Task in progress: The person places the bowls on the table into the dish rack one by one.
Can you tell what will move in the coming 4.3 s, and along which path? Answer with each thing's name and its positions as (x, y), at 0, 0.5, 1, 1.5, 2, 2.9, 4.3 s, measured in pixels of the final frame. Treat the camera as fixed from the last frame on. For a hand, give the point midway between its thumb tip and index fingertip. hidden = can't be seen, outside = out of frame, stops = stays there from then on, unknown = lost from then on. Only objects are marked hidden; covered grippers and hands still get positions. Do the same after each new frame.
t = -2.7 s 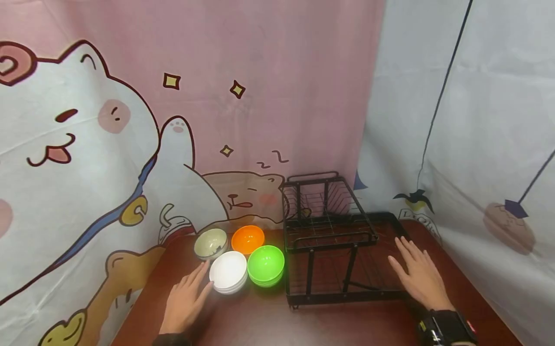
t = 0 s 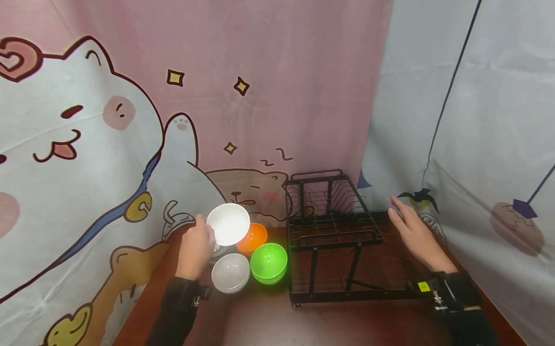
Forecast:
white bowl: (228, 224) (235, 215) (265, 195) (292, 198) (292, 200) (321, 186) (387, 201)
left hand: (203, 228) (212, 216) (241, 192) (268, 194) (270, 196) (257, 213) (203, 301)
right hand: (393, 206) (387, 194) (341, 169) (297, 183) (305, 189) (336, 173) (403, 191)

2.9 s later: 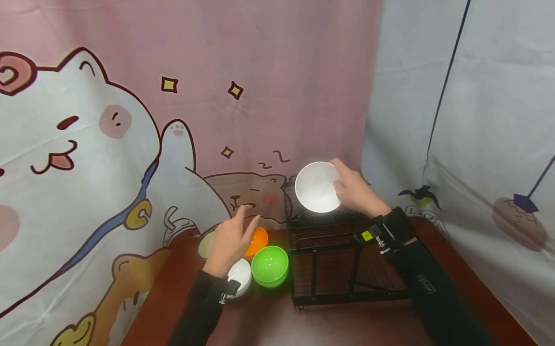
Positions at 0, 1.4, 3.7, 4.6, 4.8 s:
white bowl: (318, 187) (386, 200) hidden hidden (343, 228)
left hand: (254, 216) (204, 306) stops
right hand: (332, 174) (402, 189) unknown

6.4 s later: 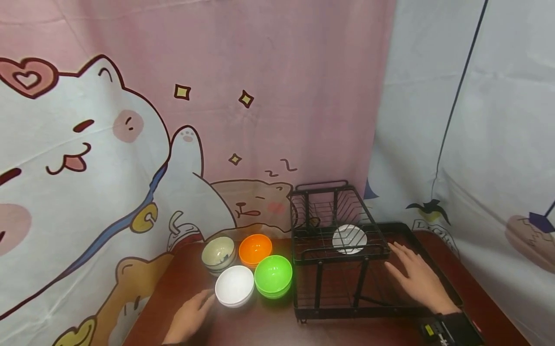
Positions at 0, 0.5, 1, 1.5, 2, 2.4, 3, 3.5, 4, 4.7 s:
white bowl: (234, 285) (235, 285) (231, 279) (219, 235) (222, 228) (252, 207) (296, 208) (305, 212) (308, 212) (347, 196)
left hand: (212, 298) (215, 296) (207, 284) (194, 238) (198, 230) (231, 207) (273, 205) (283, 210) (287, 212) (244, 249)
right hand: (388, 256) (389, 261) (391, 249) (400, 205) (401, 201) (365, 180) (313, 191) (315, 196) (314, 195) (357, 179)

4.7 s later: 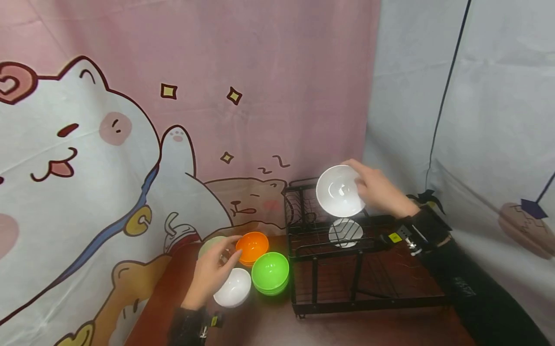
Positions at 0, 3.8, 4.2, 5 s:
white bowl: (341, 191) hidden (342, 236) (342, 237)
left hand: (239, 249) (202, 321) stops

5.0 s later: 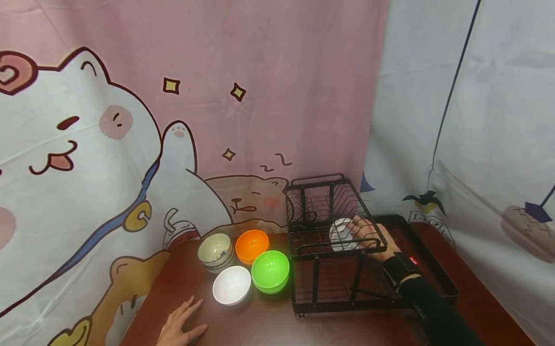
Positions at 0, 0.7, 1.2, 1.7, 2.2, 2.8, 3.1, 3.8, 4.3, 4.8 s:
white bowl: (232, 285) (232, 285) (232, 285) (230, 286) (230, 284) (223, 225) (228, 218) (279, 203) (301, 211) (304, 212)
left hand: (201, 320) (204, 310) (212, 287) (212, 296) (211, 294) (202, 231) (208, 220) (256, 200) (278, 206) (284, 212)
right hand: (352, 231) (354, 235) (372, 219) (376, 227) (376, 226) (373, 189) (375, 186) (327, 184) (314, 196) (317, 194)

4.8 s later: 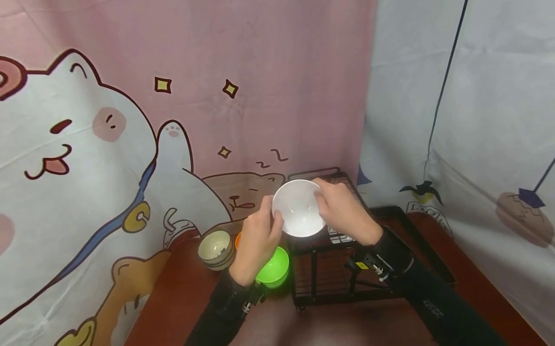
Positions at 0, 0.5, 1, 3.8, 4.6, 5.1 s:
white bowl: (300, 208) (336, 192) (381, 177) hidden hidden (345, 242)
left hand: (279, 208) (268, 228) (235, 277) (231, 309) stops
right hand: (312, 189) (349, 173) (399, 161) unknown

